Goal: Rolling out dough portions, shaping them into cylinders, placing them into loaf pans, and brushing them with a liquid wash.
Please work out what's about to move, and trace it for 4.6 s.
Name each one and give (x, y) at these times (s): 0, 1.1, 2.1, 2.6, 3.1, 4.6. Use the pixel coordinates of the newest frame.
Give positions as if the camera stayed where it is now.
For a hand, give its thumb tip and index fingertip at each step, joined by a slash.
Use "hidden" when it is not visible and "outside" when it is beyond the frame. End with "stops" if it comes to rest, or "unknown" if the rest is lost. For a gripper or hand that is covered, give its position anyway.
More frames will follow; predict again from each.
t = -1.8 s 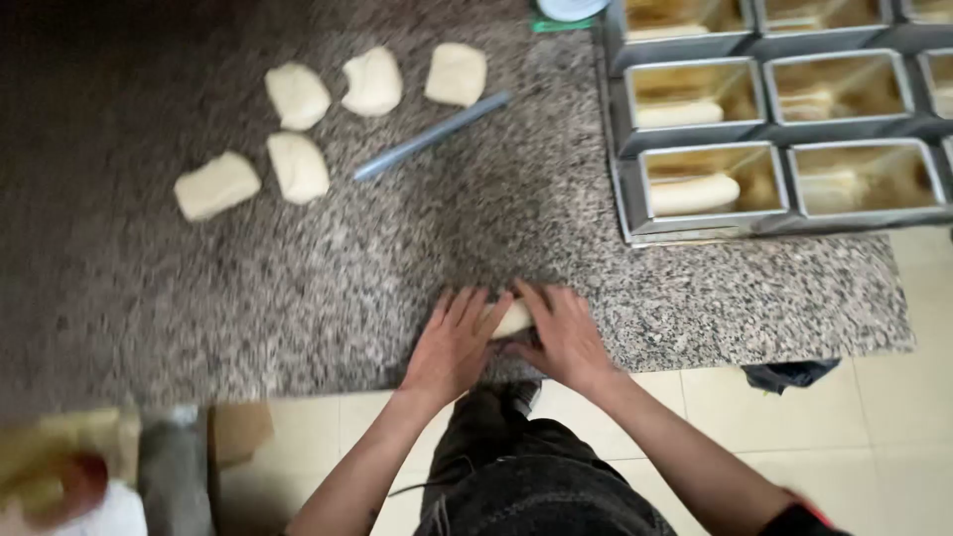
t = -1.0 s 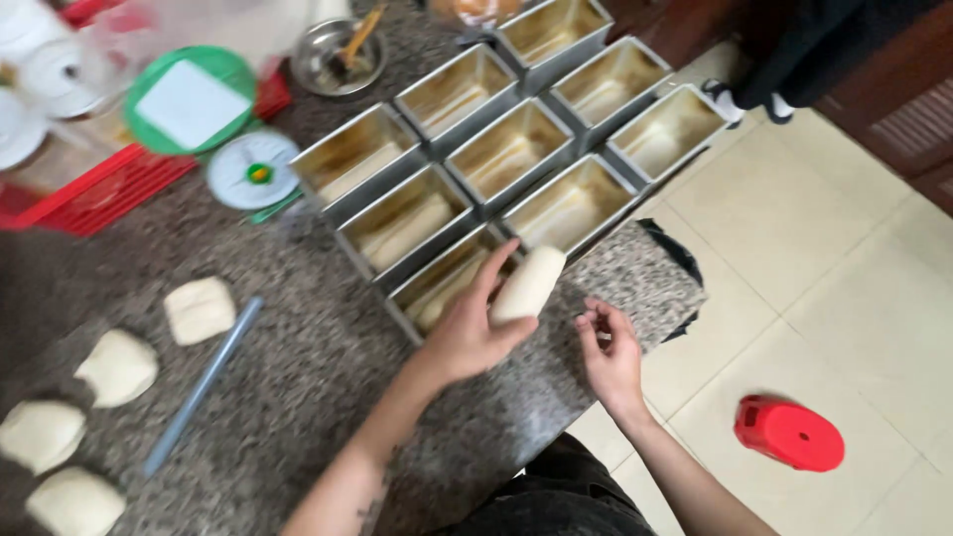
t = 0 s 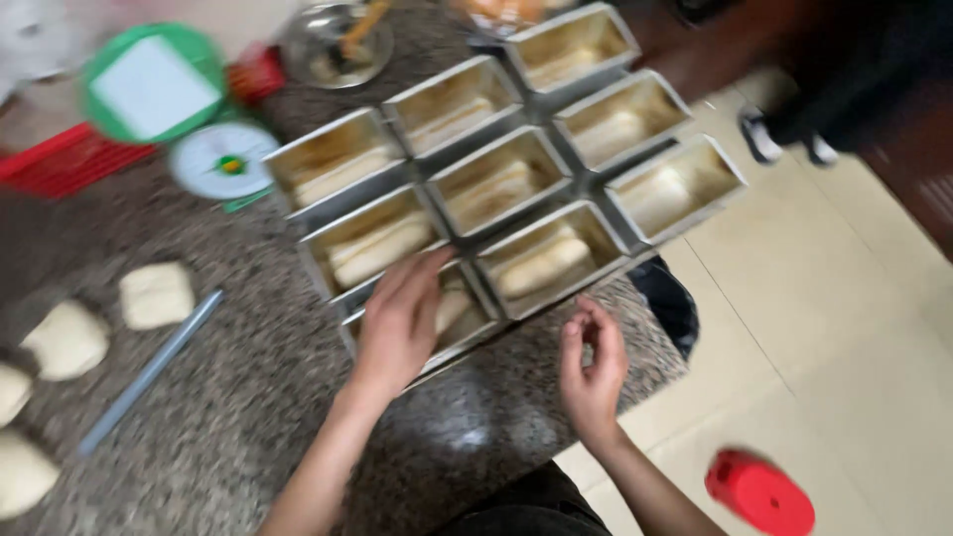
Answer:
pale dough portion: (21, 473) (65, 450) (113, 529) (163, 515) (117, 535) (217, 485)
left hand: (432, 284)/(450, 253) (30, 427)/(9, 420) outside/(34, 483) (67, 510)/(156, 450) (31, 500)/(115, 514) (211, 512)/(199, 482)
right hand: (576, 322)/(583, 298) (204, 484)/(202, 451) (138, 466)/(144, 455) (125, 468)/(150, 477) (77, 525)/(114, 452) (235, 487)/(234, 463)

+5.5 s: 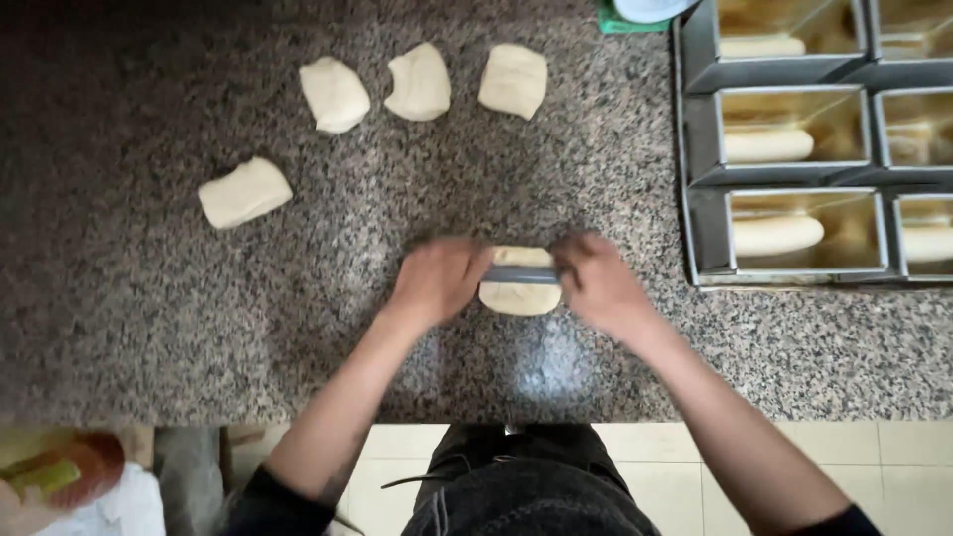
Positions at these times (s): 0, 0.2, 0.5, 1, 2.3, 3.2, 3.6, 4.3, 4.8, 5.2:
pale dough portion: (520, 281) (520, 281) (520, 281) (520, 281) (520, 281) (518, 283) (523, 300) stops
gray-blue rolling pin: (520, 274) (521, 273) (519, 279) (523, 329) (526, 169) (483, 202) stops
left hand: (493, 251)/(479, 261) (490, 201)/(475, 180) (488, 220)/(466, 188) (482, 318)/(476, 282) (493, 134)/(485, 99) (513, 280)/(518, 240) (516, 273)/(520, 245) (518, 305)/(522, 264) (528, 324)/(519, 297) (526, 350)/(522, 314)
right hand: (556, 273)/(552, 255) (554, 207)/(575, 184) (548, 224)/(569, 195) (551, 316)/(567, 276) (561, 117)/(586, 69) (520, 284)/(521, 245) (528, 285)/(527, 251) (530, 306)/(527, 269) (535, 321)/(533, 292) (532, 347)/(524, 314)

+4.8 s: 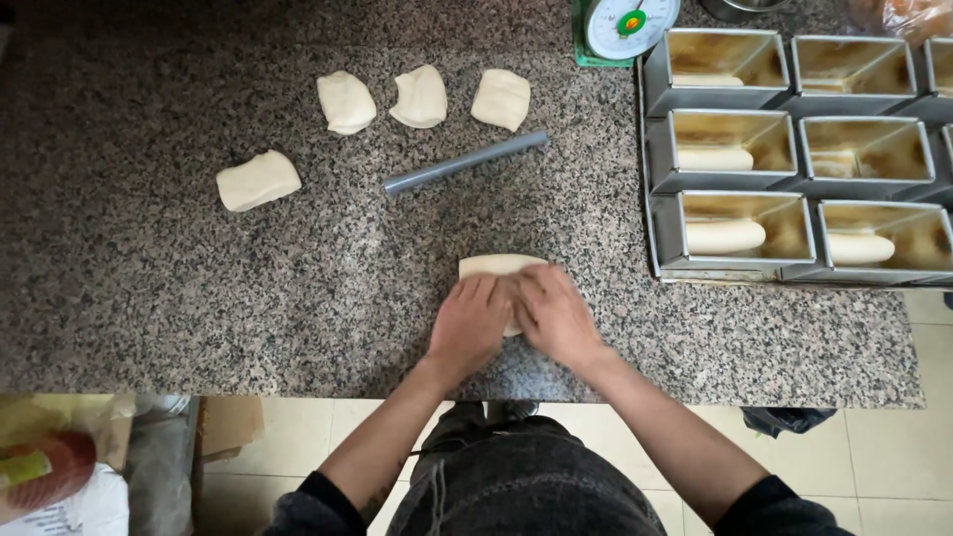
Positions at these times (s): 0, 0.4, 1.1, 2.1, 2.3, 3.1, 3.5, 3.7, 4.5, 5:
pale dough portion: (503, 280) (501, 283) (502, 295) (503, 306) (504, 307) (504, 319) (506, 340) (529, 340) (803, 210) (846, 158)
left hand: (509, 308)/(502, 283) (506, 331)/(504, 298) (507, 345)/(504, 314) (505, 351)/(507, 315) (506, 360)/(508, 324) (510, 369)/(512, 334) (515, 389)/(509, 372) (520, 367)/(529, 321) (821, 222)/(812, 158) (825, 171)/(852, 154)
right hand: (515, 305)/(514, 279) (511, 330)/(505, 300) (511, 348)/(505, 315) (516, 346)/(517, 315) (514, 362)/(512, 324) (513, 376)/(509, 338) (521, 393)/(518, 370) (529, 372)/(537, 316) (837, 281)/(847, 266) (937, 285)/(944, 274)

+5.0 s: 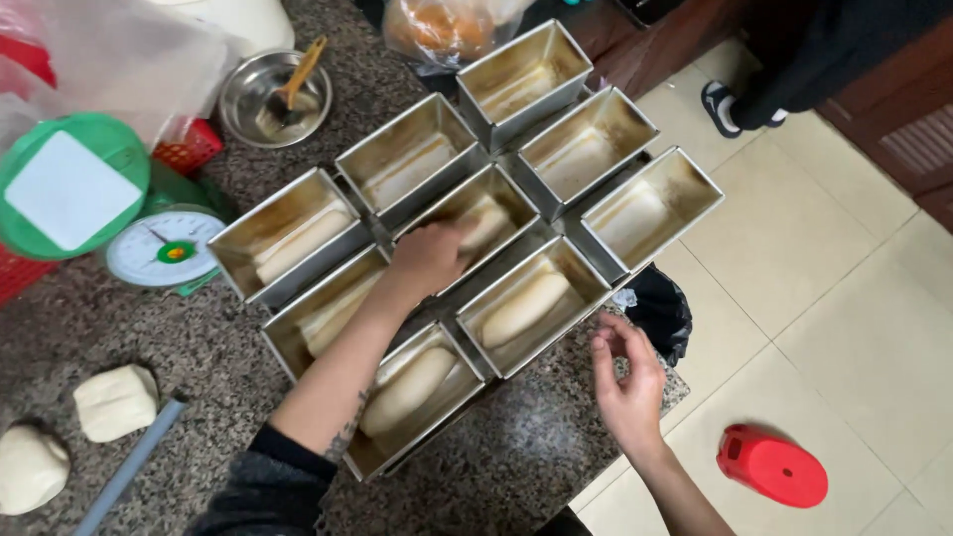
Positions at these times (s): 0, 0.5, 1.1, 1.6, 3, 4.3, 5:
pale dough portion: (474, 231) (461, 250) stops
left hand: (464, 258)/(479, 219) (409, 254)/(423, 233) outside outside outside outside outside
right hand: (598, 339)/(600, 317) (543, 345)/(539, 324) outside outside outside outside outside

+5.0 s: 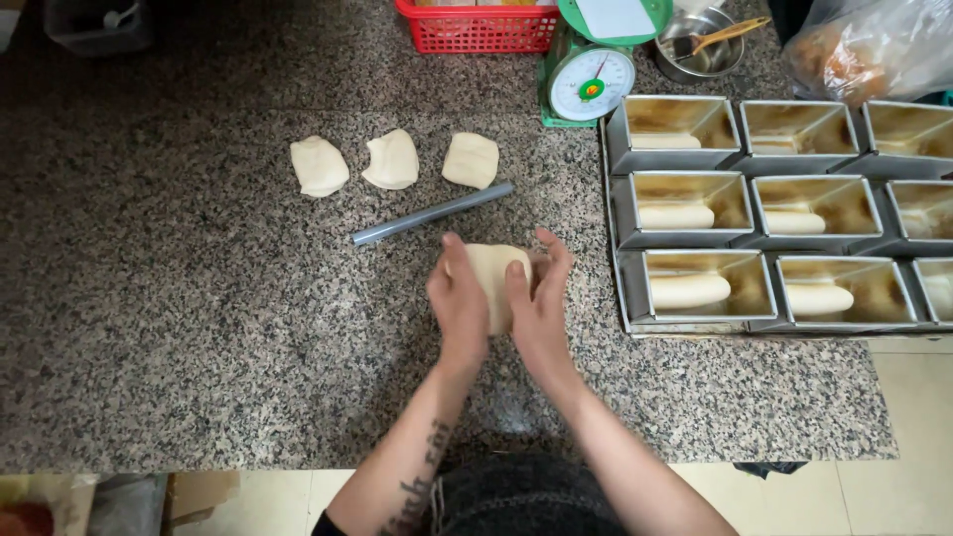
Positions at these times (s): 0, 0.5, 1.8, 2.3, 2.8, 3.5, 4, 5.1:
oblong pale dough portion: (494, 286) (512, 283) (468, 320) (473, 329) stops
gray-blue rolling pin: (432, 214) (432, 214) (435, 211) (482, 301) (475, 316) (471, 348) (478, 393) (475, 250)
left hand: (464, 223)/(500, 274) (497, 260)/(500, 262) (399, 241)/(390, 207) (415, 306)/(432, 283) (450, 245)/(438, 218) (438, 315)/(428, 283) (421, 414)/(444, 378) (451, 202)/(440, 177)
right hand: (512, 268)/(537, 235) (506, 255)/(506, 259) (425, 375)/(438, 317) (523, 315)/(523, 293) (510, 256)/(528, 234) (500, 323)/(513, 286) (511, 405)/(514, 366) (515, 177)/(532, 142)

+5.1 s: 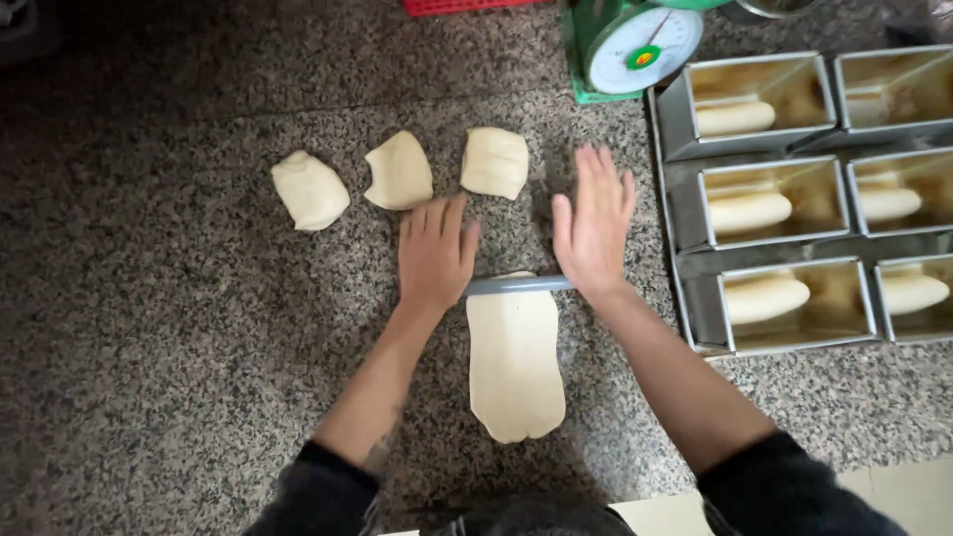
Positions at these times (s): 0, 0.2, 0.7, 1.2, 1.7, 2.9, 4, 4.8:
oblong pale dough portion: (515, 359) (515, 359) (516, 355) (515, 359) (515, 353) (518, 369) (515, 384) (516, 400)
gray-blue rolling pin: (515, 284) (531, 285) (483, 262) stops
left hand: (479, 227)/(463, 195) (487, 311)/(492, 275) (499, 303)/(508, 272) (510, 366)/(510, 331) (513, 388)/(512, 346) (512, 406)/(516, 369) (521, 440)/(523, 404) (520, 454)/(520, 418)
right hand: (559, 195)/(579, 150) (602, 254)/(619, 230) (518, 309)/(520, 276) (518, 374)/(514, 343) (518, 386)/(514, 351) (524, 411)/(524, 372) (539, 435)/(534, 401) (533, 452)/(531, 417)

